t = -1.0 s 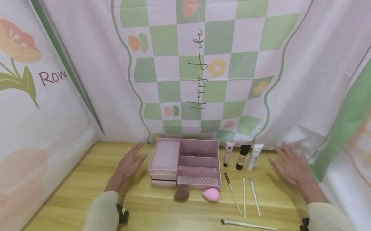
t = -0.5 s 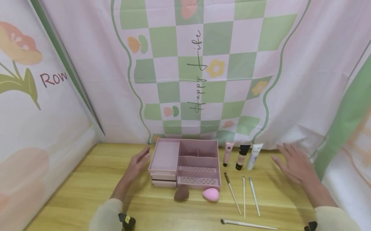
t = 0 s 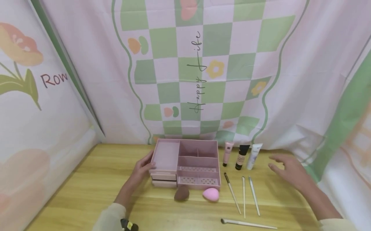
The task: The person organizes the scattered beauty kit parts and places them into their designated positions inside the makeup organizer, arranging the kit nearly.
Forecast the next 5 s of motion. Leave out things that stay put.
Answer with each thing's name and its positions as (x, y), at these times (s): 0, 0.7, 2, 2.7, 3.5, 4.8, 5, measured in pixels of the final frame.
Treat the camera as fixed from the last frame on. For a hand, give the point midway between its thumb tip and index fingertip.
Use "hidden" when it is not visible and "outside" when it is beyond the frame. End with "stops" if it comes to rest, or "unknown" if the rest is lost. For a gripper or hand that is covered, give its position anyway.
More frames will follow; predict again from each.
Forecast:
pale blue-white makeup brush: (254, 196) (254, 196) (255, 196) (255, 195) (250, 183) (231, 169) (226, 167)
right hand: (276, 161) (265, 191) (264, 200) (265, 198) (258, 186) (238, 173) (235, 171)

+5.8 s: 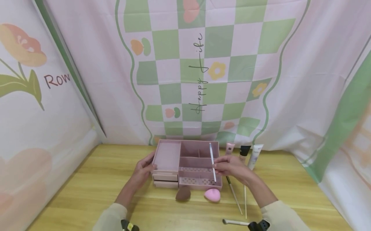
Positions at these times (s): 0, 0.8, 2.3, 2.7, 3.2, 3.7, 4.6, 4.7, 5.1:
pale blue-white makeup brush: (213, 162) (197, 160) (173, 153) (171, 153) (170, 154) (170, 154) (162, 157) stops
right hand: (221, 165) (205, 163) (180, 155) (177, 156) (177, 158) (177, 159) (178, 156) (178, 155) (185, 155)

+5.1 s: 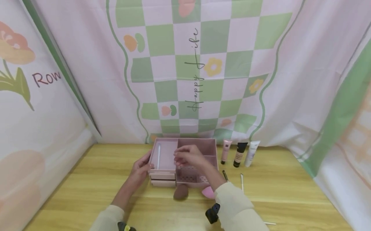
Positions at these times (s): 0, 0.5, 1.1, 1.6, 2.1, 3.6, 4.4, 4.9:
slim white makeup brush: (242, 189) (242, 189) (242, 189) (242, 189) (242, 189) (245, 195) (241, 187) (235, 184)
right hand: (182, 154) (196, 158) (229, 166) (248, 180) (249, 190) (250, 191) (247, 182) (241, 180)

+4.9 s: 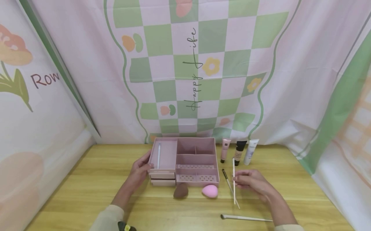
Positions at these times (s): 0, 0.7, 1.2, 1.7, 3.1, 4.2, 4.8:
slim white makeup brush: (234, 182) (222, 173) (214, 168) (210, 162) (181, 154) (169, 151) (167, 151)
right hand: (240, 178) (230, 170) (221, 166) (219, 159) (189, 152) (177, 148) (175, 150)

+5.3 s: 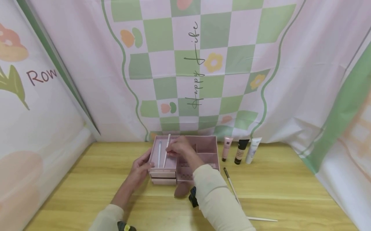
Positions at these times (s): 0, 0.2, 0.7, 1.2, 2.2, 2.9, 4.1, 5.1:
cream makeup brush with dark tip: (233, 187) (233, 187) (233, 187) (233, 187) (233, 187) (233, 187) (233, 187) (243, 201)
right hand: (174, 150) (174, 150) (175, 151) (175, 148) (193, 146) (218, 153) (242, 191) (243, 196)

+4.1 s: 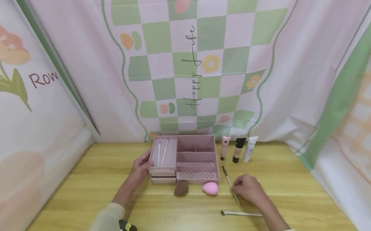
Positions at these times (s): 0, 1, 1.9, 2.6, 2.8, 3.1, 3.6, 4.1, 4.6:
cream makeup brush with dark tip: (231, 186) (233, 186) (234, 184) (228, 178) (227, 176) (224, 172) (219, 166) (214, 162) (209, 156)
right hand: (239, 189) (241, 193) (241, 190) (235, 184) (234, 182) (232, 179) (226, 170) (222, 165) (216, 160)

